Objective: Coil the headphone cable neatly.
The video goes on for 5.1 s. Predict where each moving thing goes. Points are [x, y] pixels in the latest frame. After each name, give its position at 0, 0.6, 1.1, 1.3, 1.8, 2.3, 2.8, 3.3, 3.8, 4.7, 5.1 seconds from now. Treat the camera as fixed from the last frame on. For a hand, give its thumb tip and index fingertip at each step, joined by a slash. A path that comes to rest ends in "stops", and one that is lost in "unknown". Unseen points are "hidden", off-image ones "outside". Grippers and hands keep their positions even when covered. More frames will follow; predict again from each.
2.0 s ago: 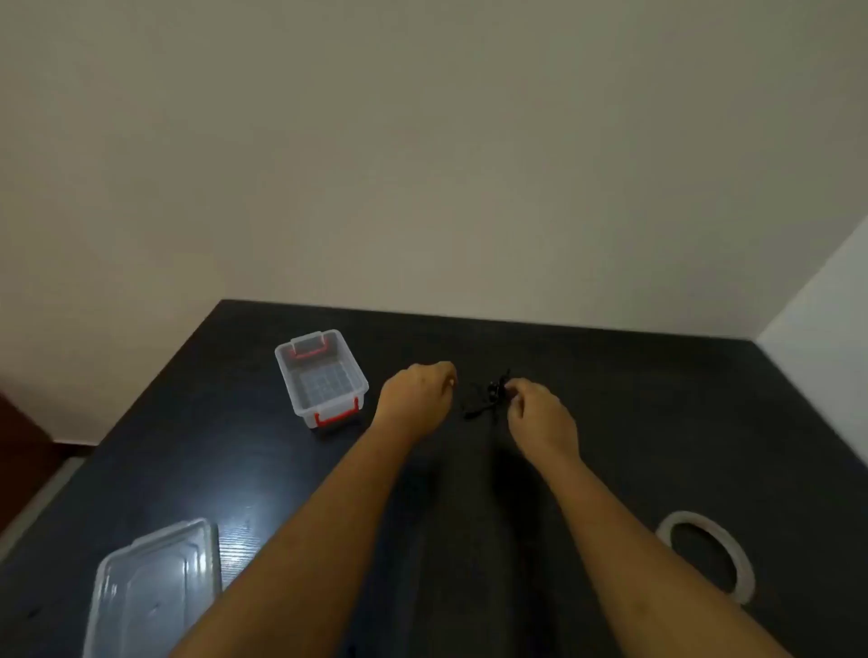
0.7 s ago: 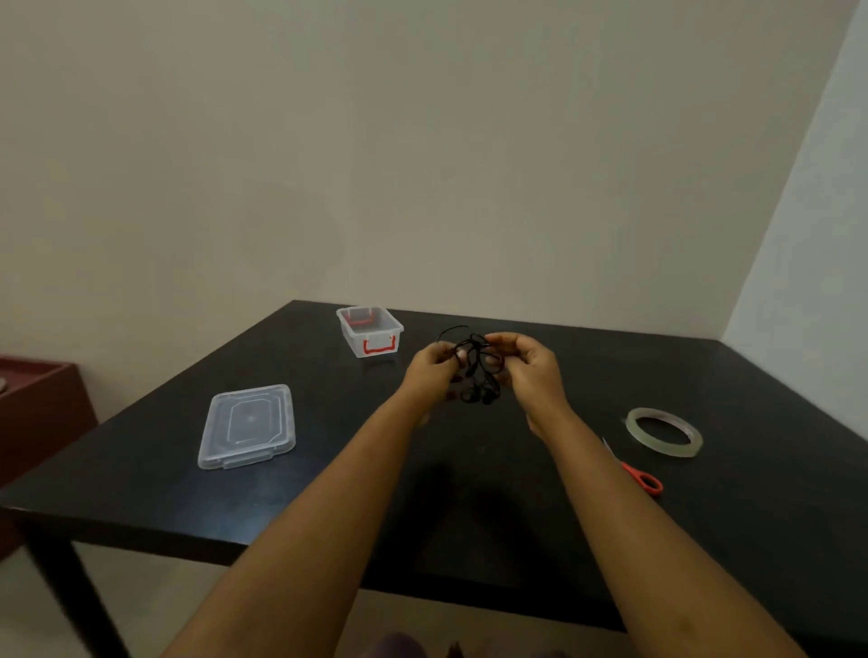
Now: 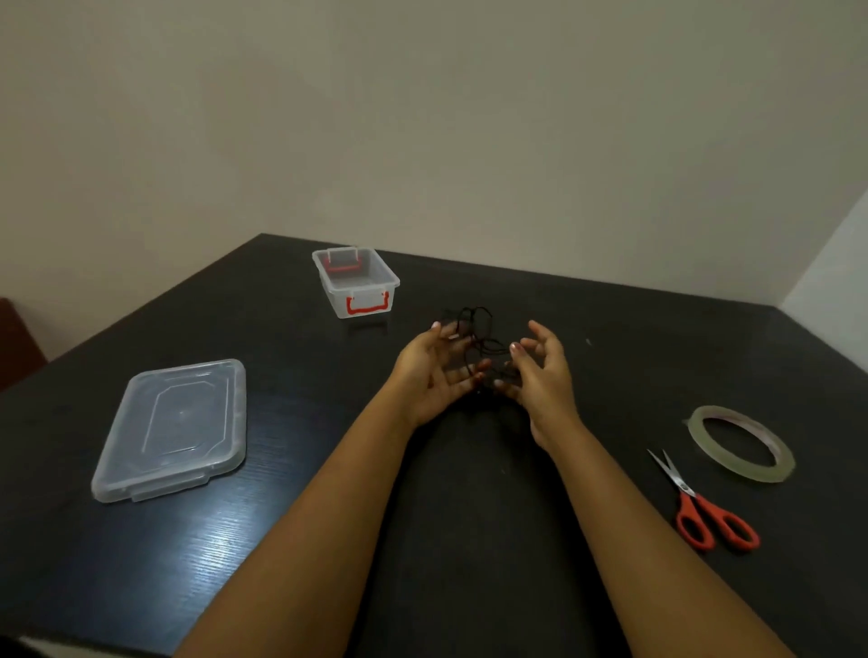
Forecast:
black wired earphones: [479, 346] [487, 354] [497, 340] [494, 337] [506, 341] [479, 349] [501, 343] [494, 345] [490, 355] [498, 339] [503, 368]
left hand: [442, 327]/[465, 326] [445, 347]/[448, 326] [443, 326]/[454, 324] [461, 332]/[477, 321] [481, 359]/[487, 350] [483, 358]/[481, 325] [458, 346]/[473, 326] [385, 333]/[387, 336] [409, 324]/[398, 329] [401, 318]/[402, 322] [451, 315]/[504, 346]
right hand: [515, 344]/[529, 319] [545, 332]/[530, 329] [528, 348]/[511, 333] [494, 348]/[506, 318] [532, 334]/[530, 319] [485, 351]/[478, 333] [538, 324]/[529, 321] [522, 343]/[518, 344] [485, 394]/[485, 392] [562, 331]/[547, 339] [548, 325]/[534, 335]

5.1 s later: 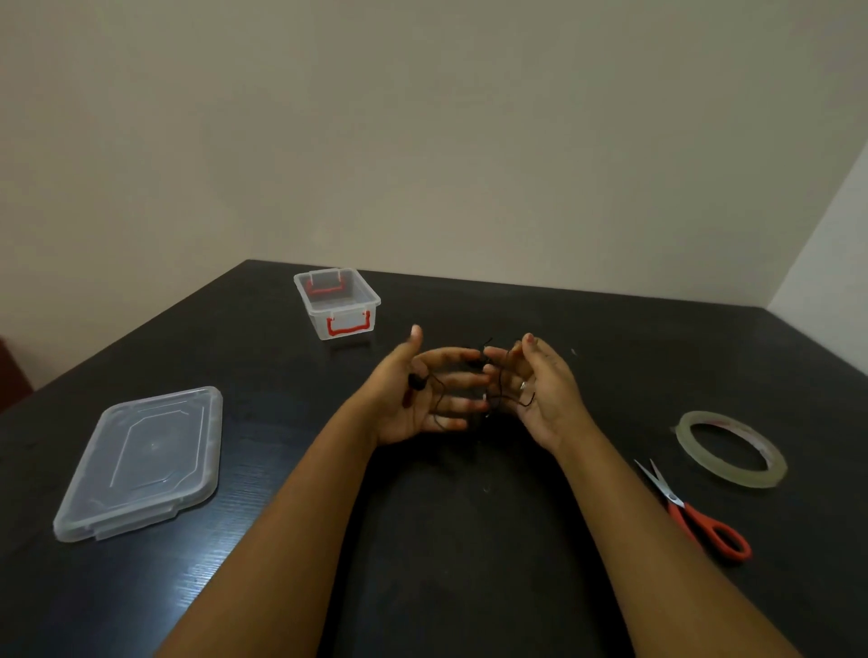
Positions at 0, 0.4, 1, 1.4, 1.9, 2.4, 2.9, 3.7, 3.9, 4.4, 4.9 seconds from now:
black wired earphones: [481, 383] [478, 370] [470, 370] [460, 371] [477, 396] [474, 400] [474, 411] [506, 393] [506, 387] [518, 412] [508, 403]
left hand: [426, 330]/[482, 360] [498, 398]/[505, 407] [462, 347]/[486, 355] [442, 343]/[453, 358] [393, 345]/[408, 363] [449, 336]/[457, 332] [462, 358]/[448, 364] [437, 358]/[431, 386] [467, 408]/[444, 351] [420, 373]/[432, 344] [471, 346]/[469, 312]
right hand: [525, 336]/[511, 347] [529, 334]/[513, 350] [463, 370]/[465, 358] [469, 380]/[468, 378] [516, 343]/[507, 367] [494, 344]/[482, 367] [502, 341]/[493, 362] [555, 328]/[533, 335] [574, 324]/[548, 320] [572, 332]/[552, 333] [512, 331]/[494, 343]

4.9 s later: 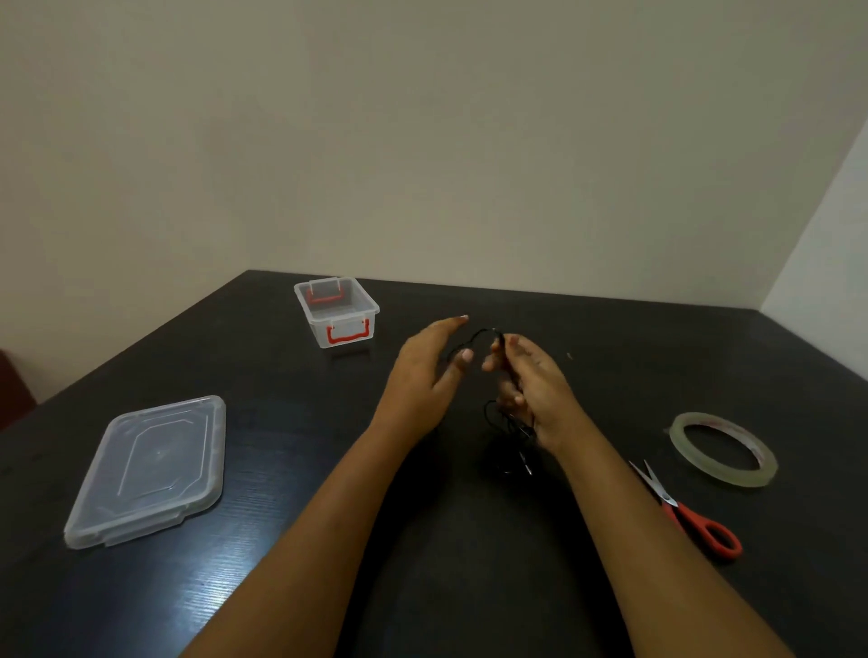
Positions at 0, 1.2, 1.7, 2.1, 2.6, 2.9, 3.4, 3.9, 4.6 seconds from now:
black wired earphones: [505, 407] [484, 378] [453, 345] [470, 346] [477, 374] [465, 376] [462, 363] [460, 355] [408, 403]
left hand: [468, 352]/[466, 319] [477, 370]/[484, 353] [386, 326]/[402, 330] [427, 353]/[402, 317] [473, 367]/[472, 368] [450, 361]/[455, 355] [434, 354]/[443, 352] [394, 336]/[406, 335] [536, 398]/[525, 356]
right hand: [507, 337]/[490, 348] [485, 354]/[483, 338] [504, 359]/[497, 348] [500, 358]/[504, 356] [482, 367]/[479, 360] [471, 385]/[471, 382] [545, 335]/[555, 304] [528, 352]/[513, 345] [557, 315]/[513, 311]

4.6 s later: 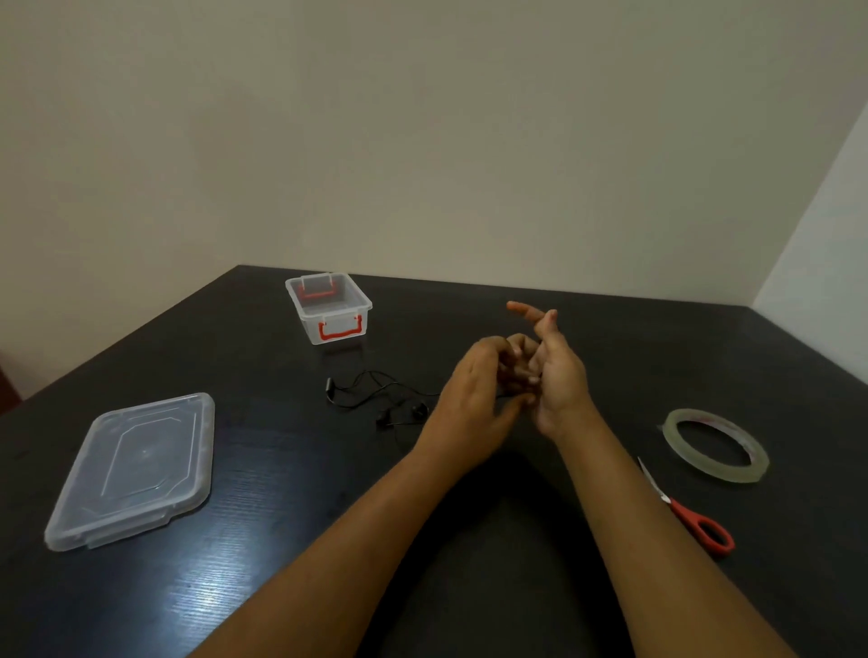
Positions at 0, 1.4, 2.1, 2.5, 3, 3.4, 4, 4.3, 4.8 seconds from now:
black wired earphones: [400, 400] [448, 387] [414, 365] [452, 371] [450, 355] [467, 367] [400, 362] [436, 344] [461, 367]
left hand: [530, 395]/[519, 353] [463, 341]/[475, 361] [388, 317]/[362, 285] [450, 335]/[464, 375] [455, 323]/[494, 315] [477, 346]/[509, 345] [386, 306]/[371, 275] [438, 344]/[462, 313] [481, 342]/[506, 314]
right hand: [551, 311]/[507, 307] [586, 329]/[546, 328] [437, 363]/[425, 356] [465, 344]/[461, 331] [464, 351]/[463, 335] [449, 349]/[465, 329] [445, 372]/[431, 386] [483, 335]/[477, 350] [473, 336]/[458, 347]

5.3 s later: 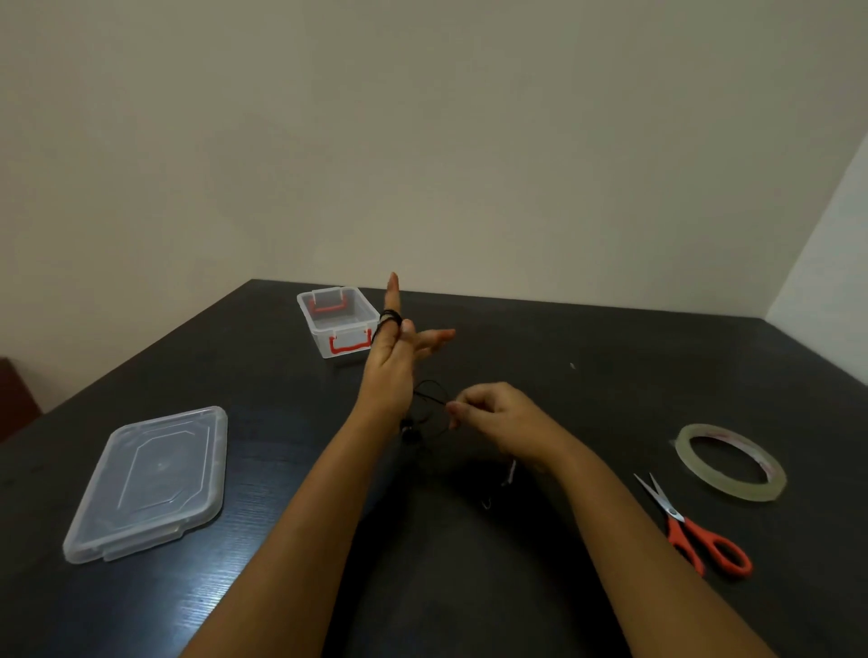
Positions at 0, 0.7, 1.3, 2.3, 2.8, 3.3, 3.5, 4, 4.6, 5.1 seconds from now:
black wired earphones: [411, 373] [478, 398] [458, 392] [433, 372] [443, 372] [426, 378] [436, 401] [446, 405] [439, 384] [405, 359]
left hand: [405, 315]/[391, 273] [497, 359]/[523, 384] [473, 351]/[517, 335] [418, 332]/[433, 302] [426, 336]/[440, 307] [414, 340]/[435, 327] [434, 340]/[463, 342] [468, 358]/[497, 350] [462, 345]/[462, 303] [434, 339]/[411, 287]
right hand: [447, 398]/[446, 425] [493, 355]/[482, 360] [469, 390]/[458, 391] [429, 387]/[439, 367] [439, 381]/[447, 375] [428, 404]/[437, 415] [462, 358]/[467, 381] [482, 357]/[466, 367] [441, 386]/[421, 402] [437, 415]/[448, 448]

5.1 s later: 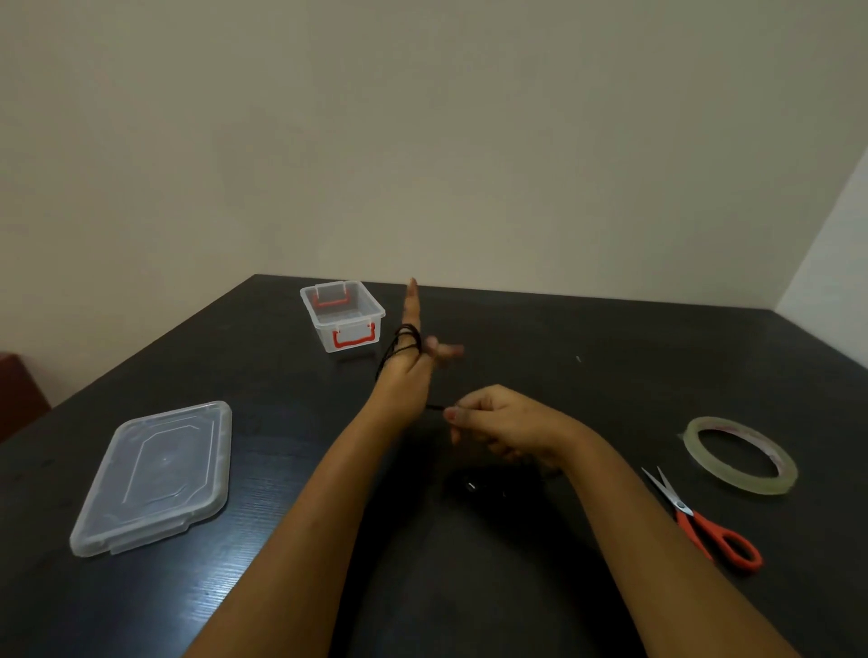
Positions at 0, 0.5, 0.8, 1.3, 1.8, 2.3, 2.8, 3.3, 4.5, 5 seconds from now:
black wired earphones: [408, 353] [464, 391] [434, 384] [458, 380] [487, 377] [472, 401] [465, 371] [420, 365] [455, 395] [482, 412]
left hand: [437, 333]/[414, 280] [488, 416]/[500, 420] [471, 373]/[493, 328] [468, 343]/[475, 379] [474, 369]/[505, 365] [469, 358]/[492, 376] [462, 345]/[492, 346] [414, 324]/[408, 292] [459, 348]/[472, 393] [468, 391]/[480, 382]
right hand: [441, 409]/[452, 442] [471, 359]/[470, 376] [456, 351]/[429, 378] [467, 356]/[445, 366] [507, 348]/[488, 352] [470, 375]/[464, 376] [488, 354]/[471, 369] [436, 413]/[430, 430] [459, 380]/[458, 377] [488, 374]/[489, 370]

